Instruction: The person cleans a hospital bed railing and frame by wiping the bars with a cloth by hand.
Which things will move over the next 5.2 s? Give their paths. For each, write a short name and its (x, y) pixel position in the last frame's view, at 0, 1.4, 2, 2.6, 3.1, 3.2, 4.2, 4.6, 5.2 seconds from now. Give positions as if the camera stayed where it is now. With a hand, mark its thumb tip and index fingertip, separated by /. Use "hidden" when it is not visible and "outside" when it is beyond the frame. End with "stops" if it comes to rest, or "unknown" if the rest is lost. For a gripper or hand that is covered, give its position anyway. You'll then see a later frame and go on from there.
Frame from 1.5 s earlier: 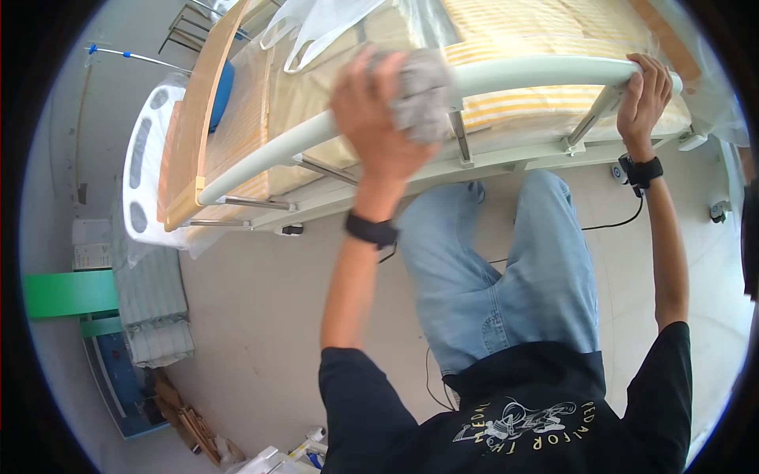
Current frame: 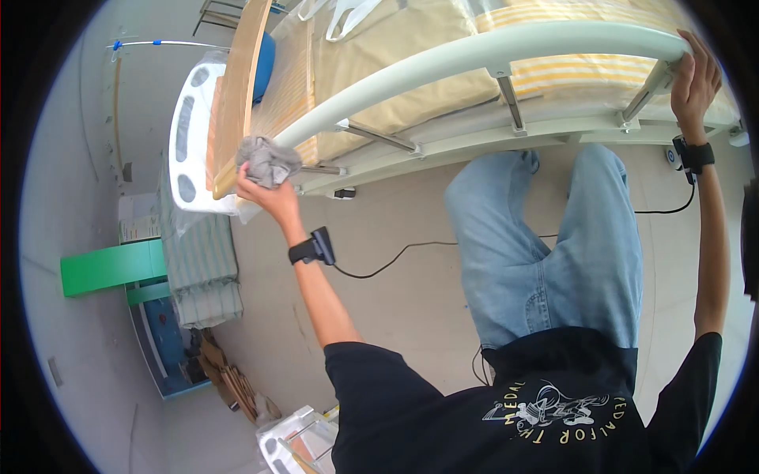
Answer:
gray cleaning cloth: (268, 161) (382, 144) (384, 189) (305, 171) (322, 175) (329, 174) (496, 110) (500, 105) (512, 118)
left hand: (279, 162)/(248, 159) (396, 136)/(358, 141) (389, 182)/(361, 183) (294, 155)/(272, 166) (314, 161)/(295, 165) (325, 164)/(306, 166) (491, 110)/(473, 87) (519, 105)/(452, 68) (525, 117)/(501, 100)

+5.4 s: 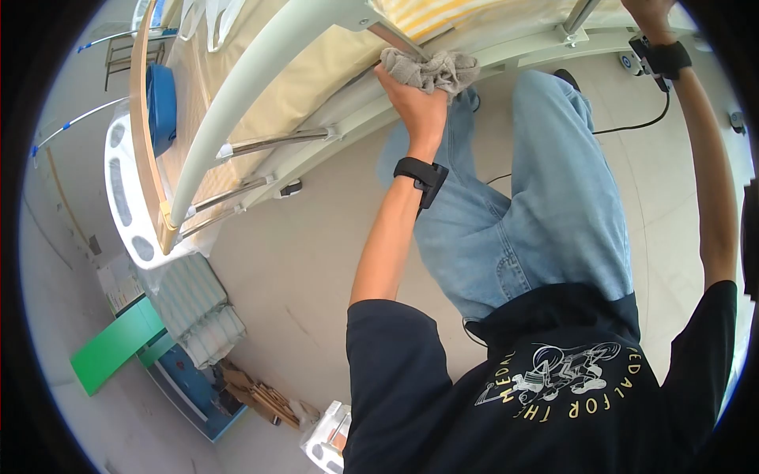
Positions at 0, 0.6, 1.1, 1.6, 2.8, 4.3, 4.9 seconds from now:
gray cleaning cloth: (429, 70) (384, 42) (414, 52) (435, 73) (641, 75) (592, 10) (600, 12)
left hand: (444, 67)/(401, 51) (409, 30)/(357, 1) (422, 51)/(389, 30) (433, 67)/(404, 50) (657, 95)/(637, 1) (571, 4)/outside (584, 12)/outside

